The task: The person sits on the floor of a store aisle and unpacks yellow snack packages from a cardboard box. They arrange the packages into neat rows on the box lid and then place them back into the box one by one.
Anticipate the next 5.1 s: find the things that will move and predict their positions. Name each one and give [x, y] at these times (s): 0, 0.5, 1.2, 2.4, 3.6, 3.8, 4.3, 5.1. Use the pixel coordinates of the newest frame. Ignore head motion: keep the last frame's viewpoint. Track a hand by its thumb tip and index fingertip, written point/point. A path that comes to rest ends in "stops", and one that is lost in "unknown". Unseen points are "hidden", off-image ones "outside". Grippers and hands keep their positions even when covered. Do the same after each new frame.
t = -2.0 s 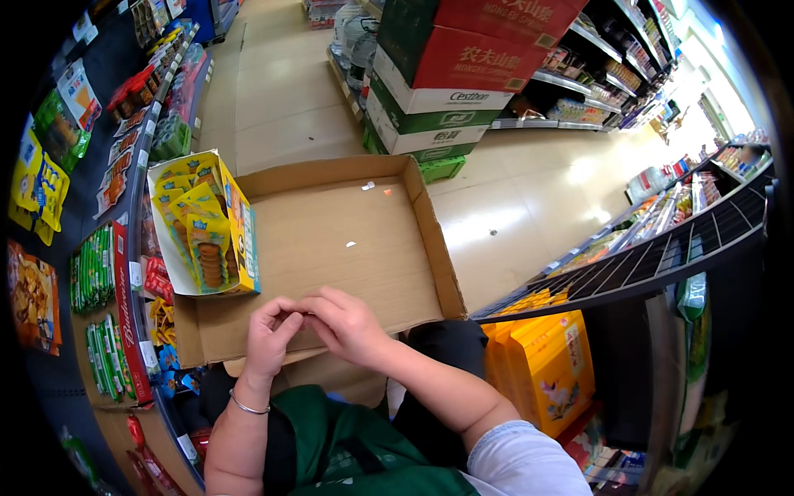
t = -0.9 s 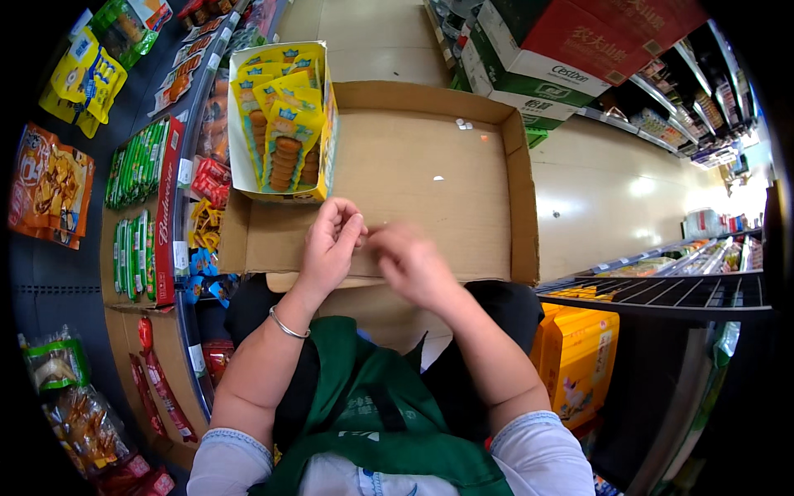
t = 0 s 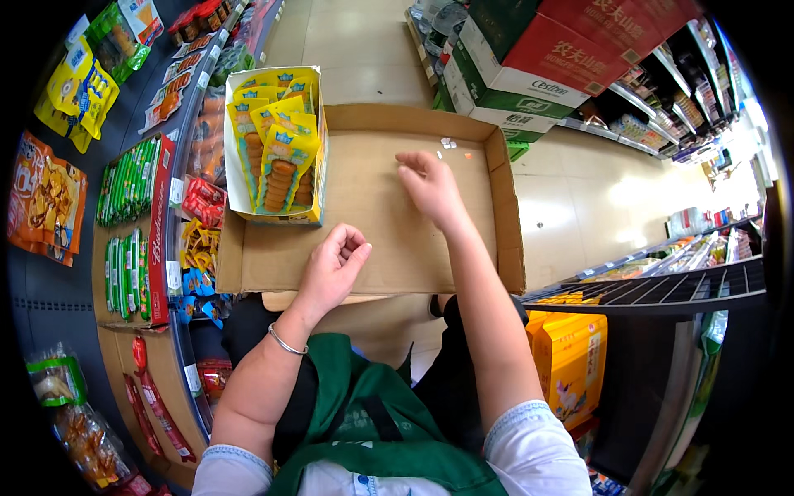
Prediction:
small bunch of yellow snack packets: [283, 167] [283, 167] [283, 167] [283, 167] [295, 219] [415, 218] [439, 178] [318, 221]
large bunch of yellow snack packets: [252, 128] [252, 128] [252, 128] [252, 128] [252, 128] [252, 128] [252, 128] [261, 170]
left hand: [366, 246]/[362, 247] [363, 246]/[357, 247] [361, 249]/[356, 249] [245, 277]/[217, 242] [289, 106]/[278, 93] [409, 131]/[390, 119] [399, 234]/[400, 213] [338, 240]/[337, 230]
right hand: [402, 170]/[401, 159] [455, 146]/[459, 135] [421, 182]/[430, 168] [480, 187]/[495, 157] [418, 243]/[421, 161] [437, 238]/[387, 206] [436, 189]/[465, 166] [246, 150]/[227, 103]

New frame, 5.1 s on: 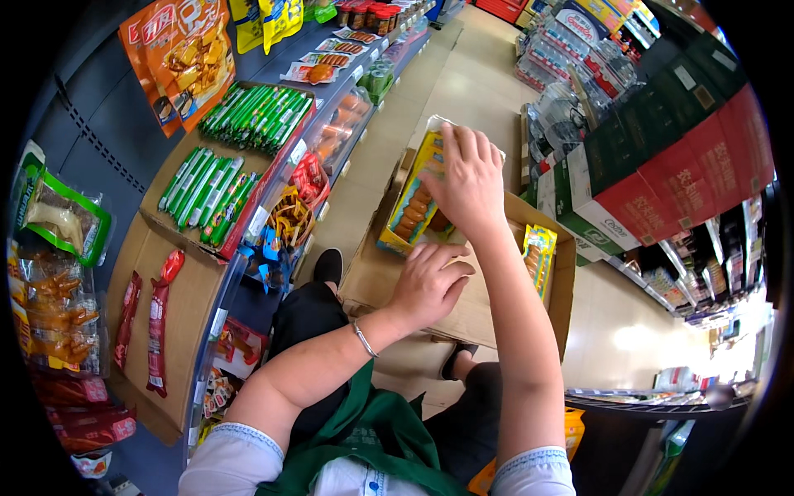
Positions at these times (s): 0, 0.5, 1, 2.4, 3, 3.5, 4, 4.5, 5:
large bunch of yellow snack packets: [419, 192] [422, 208] [464, 188] [495, 249] stops
yellow sausage snack packet: hidden hidden hidden [454, 189] [454, 189] [493, 193] [494, 302] [500, 278] [486, 267]
left hand: [463, 279]/[468, 272] [465, 279]/[468, 276] [465, 282]/[470, 275] [481, 329]/[497, 308] [480, 326]/[490, 308] [480, 315]/[490, 300] [479, 321]/[485, 308] [486, 310]/[487, 308] [481, 303]/[483, 300]
right hand: [431, 174]/[446, 132] [437, 166]/[453, 152] [511, 129]/[534, 139] [504, 169]/[501, 159] [465, 169]/[464, 164] [545, 201]/[547, 193] [520, 291]/[523, 275] [501, 291]/[492, 286] [486, 283]/[479, 280]

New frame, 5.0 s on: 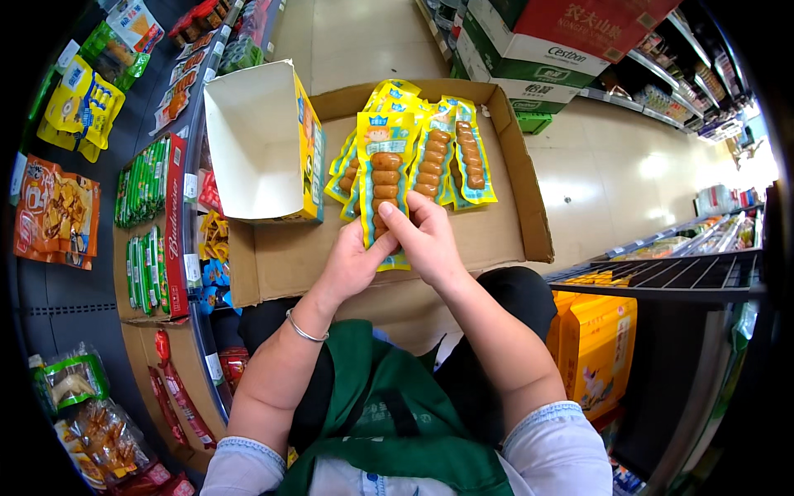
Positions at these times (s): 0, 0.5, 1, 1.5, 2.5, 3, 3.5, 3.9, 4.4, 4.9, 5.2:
yellow sausage snack packet: [386, 184] [405, 186] [416, 167] [446, 173] [374, 190] [357, 189] [370, 193] [369, 195] [367, 197] [366, 199] hidden
yellow sausage snack packet: hidden hidden hidden [377, 169] [377, 169] [377, 169] [425, 161] [371, 196] [349, 191] [364, 198] hidden
yellow sausage snack packet: [433, 155] [433, 155] [433, 155] [433, 155] [433, 155] [433, 155] [433, 155] [433, 155] [433, 155] [396, 183] [361, 201]
left hand: [398, 231]/[405, 223] [372, 209]/[407, 210] [366, 205]/[414, 216] [372, 212]/[421, 233] [387, 236]/[386, 212] [373, 227]/[368, 204] [361, 209]/[382, 203] [373, 214]/[396, 199] [379, 221]/[373, 195] [357, 200]/[383, 189] [374, 212]/[383, 197]
right hand: [385, 206]/[378, 206] [406, 195]/[394, 187] [410, 190]/[399, 183] [440, 177]/[434, 166] [414, 180]/[420, 173] [397, 172]/[413, 170] [452, 158]/[454, 168] [388, 204]/[400, 206] [435, 173]/[453, 165] [426, 190]/[437, 178] [389, 208]/[396, 198]

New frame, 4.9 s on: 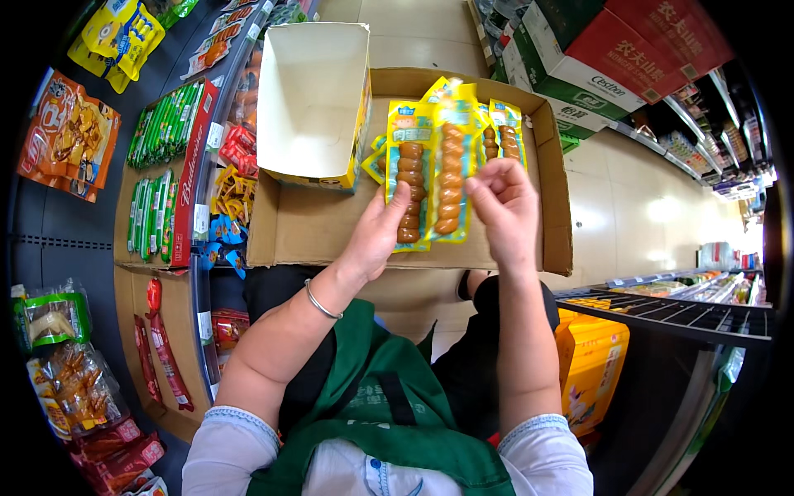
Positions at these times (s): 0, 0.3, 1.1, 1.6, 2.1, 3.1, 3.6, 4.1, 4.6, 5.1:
yellow sausage snack packet: [404, 180] hidden hidden hidden [388, 174] [394, 163] [399, 163] [399, 162] [404, 167] [401, 169]
yellow sausage snack packet: [412, 176] hidden hidden hidden [403, 171] [481, 133] [468, 139] [470, 140] [466, 142] [462, 142]
yellow sausage snack packet: [452, 167] [411, 179] [408, 181] [397, 170] [413, 170] [502, 148] [491, 151] [493, 151] [490, 153] [485, 154]
yellow sausage snack packet: [510, 136] [510, 136] [522, 154] [433, 170] [440, 170] [522, 161] [510, 166] stops
left hand: [400, 178]/[422, 173] [413, 193]/[420, 182] [431, 221]/[421, 191] [414, 188]/[412, 172] [400, 182]/[407, 165] [360, 171]/[408, 163] [361, 165]/[414, 156] [374, 172]/[417, 164] [374, 170]/[419, 162] [368, 168]/[414, 161]
right hand: [469, 183]/[481, 174] [428, 193]/[437, 184] [501, 181]/[519, 168] [434, 210]/[436, 180] [431, 213]/[436, 190] [493, 185]/[500, 157] [487, 184]/[490, 158] [493, 185]/[491, 158] [486, 190]/[488, 160] [483, 193]/[485, 162]

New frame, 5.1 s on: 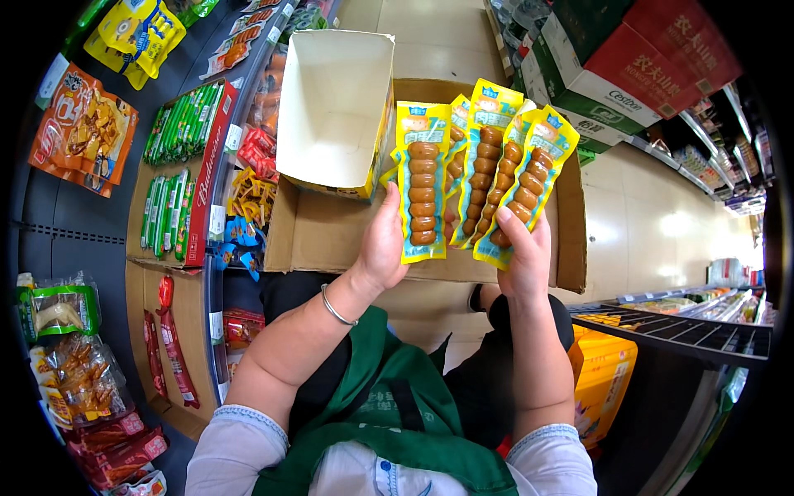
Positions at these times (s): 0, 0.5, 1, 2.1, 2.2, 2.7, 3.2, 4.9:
yellow sausage snack packet: [423, 182] [423, 181] [424, 181] [402, 182] [403, 182] [398, 181] [401, 179] [420, 185]
yellow sausage snack packet: [486, 161] [488, 161] [490, 161] [447, 152] [447, 153] [443, 150] [446, 152] [460, 170]
yellow sausage snack packet: [509, 174] [510, 173] [511, 173] [465, 168] [464, 169] [460, 165] [464, 167] [483, 180]
yellow sausage snack packet: [530, 187] [531, 187] [532, 187] [505, 184] [504, 186] [502, 183] [504, 184] [511, 189]
left hand: [390, 180]/[436, 174] [390, 179]/[439, 177] [396, 183]/[438, 178] [383, 183]/[420, 173] [382, 183]/[419, 172] [378, 182]/[413, 169] [379, 181]/[412, 168] [391, 181]/[437, 170]
right hand: [503, 210]/[506, 179] [507, 209]/[507, 178] [507, 208]/[511, 179] [478, 213]/[489, 171] [477, 214]/[488, 174] [474, 213]/[487, 170] [478, 209]/[487, 171] [478, 216]/[486, 182]

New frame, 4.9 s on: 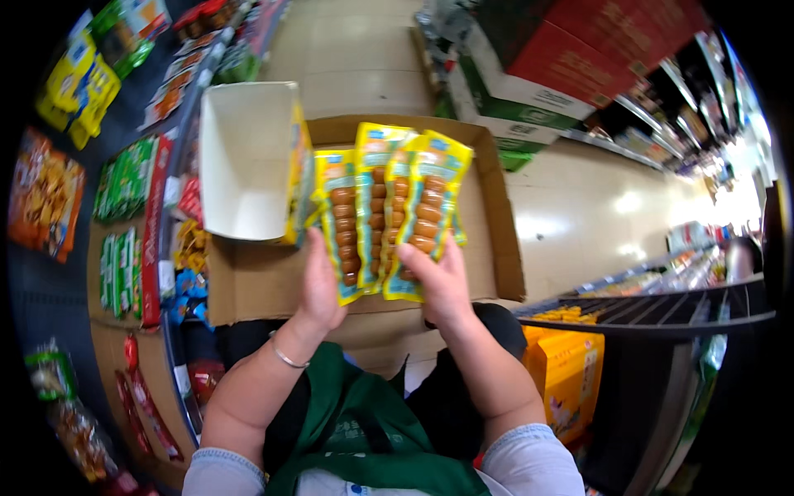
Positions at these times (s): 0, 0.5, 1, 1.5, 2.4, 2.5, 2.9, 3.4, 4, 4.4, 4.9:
yellow and white display box: [256, 164] [256, 164] [256, 164] [256, 164] [256, 164] [256, 164] [256, 164] [255, 167] [274, 169] [272, 172] [282, 182]
yellow sausage snack packet: [340, 226] [328, 213] [345, 220] [334, 222] [367, 216] [370, 216] [387, 213] [411, 195] [430, 194] [390, 203] [247, 117]
yellow sausage snack packet: [399, 211] [364, 230] [388, 219] [355, 233] [384, 225] [387, 224] [402, 220] [427, 205] [449, 209] [410, 211] hidden
yellow sausage snack packet: [429, 215] [401, 224] [430, 215] [402, 223] [374, 236] [384, 237] [429, 214] [452, 203] [472, 204] [433, 207] [290, 127]
left hand: [311, 227]/[356, 207] [335, 231]/[375, 220] [358, 241]/[371, 222] [355, 238]/[370, 221] [348, 255]/[368, 222] [345, 258]/[366, 224] [323, 251]/[295, 201] [286, 239]/[300, 222] [314, 246]/[328, 229] [324, 258]/[319, 240] [259, 225]/[223, 185]
right hand: [397, 248]/[405, 212] [376, 269]/[383, 230] [400, 256]/[407, 225] [387, 257]/[389, 230] [360, 276]/[397, 212] [355, 286]/[398, 217] [400, 251]/[416, 198] [434, 227]/[442, 188] [454, 227]/[452, 188] [409, 246]/[420, 194] [258, 195]/[322, 99]

